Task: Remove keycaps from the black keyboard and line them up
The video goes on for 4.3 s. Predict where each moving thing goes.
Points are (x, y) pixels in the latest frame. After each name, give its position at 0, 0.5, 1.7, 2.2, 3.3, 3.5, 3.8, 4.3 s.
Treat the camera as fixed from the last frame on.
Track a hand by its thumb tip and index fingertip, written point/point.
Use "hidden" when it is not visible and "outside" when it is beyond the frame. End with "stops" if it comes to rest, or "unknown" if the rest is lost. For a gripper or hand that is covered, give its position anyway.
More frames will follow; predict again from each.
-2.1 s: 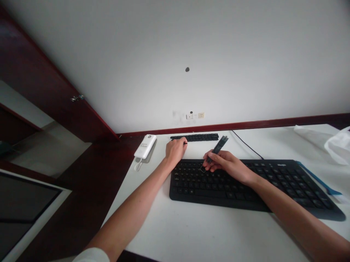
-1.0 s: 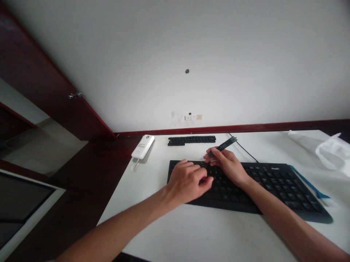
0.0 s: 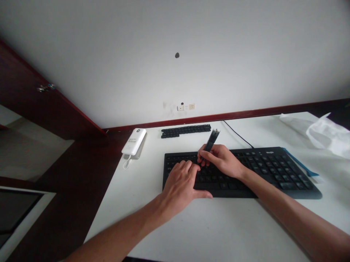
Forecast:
black keycap puller: (210, 143) (206, 145) (205, 147) (202, 151) (214, 151) (211, 152) (208, 156) (213, 150)
left hand: (213, 199)/(199, 171) (212, 199)/(199, 172) (212, 197)/(201, 169) (210, 202)/(202, 174) (206, 200)/(201, 173) stops
right hand: (199, 152)/(199, 160) (197, 156)/(197, 163) (197, 158)/(196, 164) (195, 163)/(195, 167) (206, 164)/(200, 166) (201, 167)/(197, 168) (200, 170)/(196, 171) (204, 164)/(199, 166)

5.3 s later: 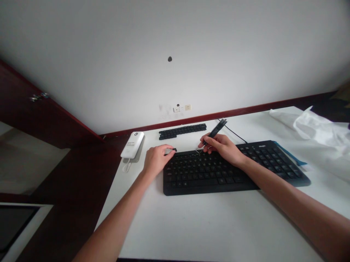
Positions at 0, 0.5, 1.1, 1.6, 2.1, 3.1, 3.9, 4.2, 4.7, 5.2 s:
black keycap: (174, 150) (168, 148) (168, 147) (161, 149) (160, 148) (164, 149) (165, 149) (167, 148) (180, 140) (179, 137)
left hand: (175, 152)/(174, 151) (166, 150)/(166, 149) (170, 149)/(168, 149) (160, 146)/(161, 148) (160, 151)/(157, 148) (163, 152)/(164, 150) (164, 152)/(165, 149) (166, 151)/(167, 149) (179, 142)/(180, 142) (178, 139)/(180, 137)

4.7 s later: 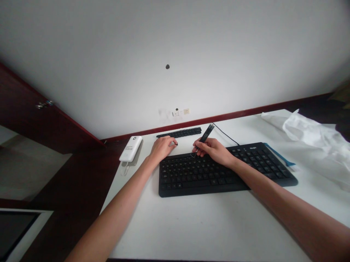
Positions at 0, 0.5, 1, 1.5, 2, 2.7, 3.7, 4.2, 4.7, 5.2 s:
left hand: (175, 145)/(176, 145) (174, 142)/(176, 141) (176, 142)/(177, 143) (176, 142)/(176, 144) (174, 141)/(174, 143) (192, 151)/(191, 154) (183, 154)/(180, 156) (184, 153)/(179, 156) (186, 157)/(180, 156) (185, 158)/(181, 157)
right hand: (194, 142)/(194, 148) (194, 142)/(194, 148) (193, 143)/(193, 148) (193, 142)/(193, 148) (193, 143)/(193, 149) (194, 140)/(194, 145) (196, 139)/(195, 145) (196, 139)/(196, 148) (198, 135)/(197, 143) (197, 137)/(196, 145)

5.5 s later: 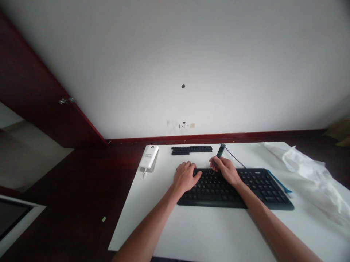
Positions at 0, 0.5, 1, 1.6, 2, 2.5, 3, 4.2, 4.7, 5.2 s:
black keycap puller: (219, 154) (225, 154) (222, 155) (221, 162) (218, 164) (216, 167) (217, 172) (222, 175) (223, 172) (216, 169)
left hand: (201, 172)/(196, 170) (218, 204)/(210, 173) (217, 202)/(211, 179) (221, 208)/(212, 185) (221, 209)/(212, 185) (216, 207)/(213, 189) stops
right hand: (214, 157)/(211, 163) (220, 155)/(215, 161) (216, 157)/(213, 162) (212, 168)/(210, 173) (212, 172)/(210, 176) (210, 175)/(209, 179) (213, 181)/(210, 183) (214, 182)/(213, 186) (214, 177)/(213, 178) (210, 176)/(209, 180)

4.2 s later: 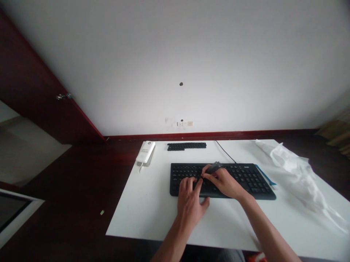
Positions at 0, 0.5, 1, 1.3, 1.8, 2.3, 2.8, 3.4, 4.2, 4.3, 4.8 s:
black keycap puller: (212, 168) (214, 166) (208, 163) (212, 162) (214, 163) (212, 165) (208, 166) (213, 167) (218, 161) stops
left hand: (207, 198)/(204, 181) (207, 197)/(204, 181) (207, 197)/(204, 181) (207, 197)/(202, 178) (209, 199)/(202, 179) (208, 197)/(204, 181) (209, 198)/(205, 181) (208, 197)/(205, 181) (213, 192)/(206, 176) (211, 187)/(206, 175) (204, 180)/(203, 177)
right hand: (205, 174)/(204, 178) (205, 169)/(204, 172) (201, 169)/(201, 173) (204, 167)/(203, 171) (205, 169)/(204, 172) (204, 171)/(203, 174) (202, 173)/(201, 176) (207, 174)/(204, 175) (210, 166)/(208, 168) stops

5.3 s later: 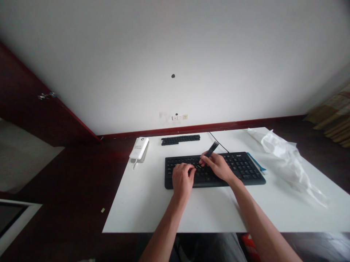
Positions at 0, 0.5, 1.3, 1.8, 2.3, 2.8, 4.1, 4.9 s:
black keycap puller: (211, 151) (210, 151) (208, 153) (204, 156) (209, 157) (211, 157) (228, 157) (228, 157)
black keycap: hidden hidden hidden hidden hidden hidden (193, 165) (188, 147)
left hand: (193, 169)/(194, 169) (204, 176)/(200, 169) (209, 186)/(200, 169) (202, 181)/(197, 175) (203, 181)/(202, 171) (203, 181)/(202, 171) (163, 150)/(164, 153) (163, 149)/(164, 152)
right hand: (203, 156)/(201, 159) (202, 156)/(201, 159) (200, 160)/(199, 162) (199, 164)/(198, 165) (202, 165)/(200, 167) (204, 163)/(201, 165) (194, 167)/(192, 164) (190, 148)/(187, 148)

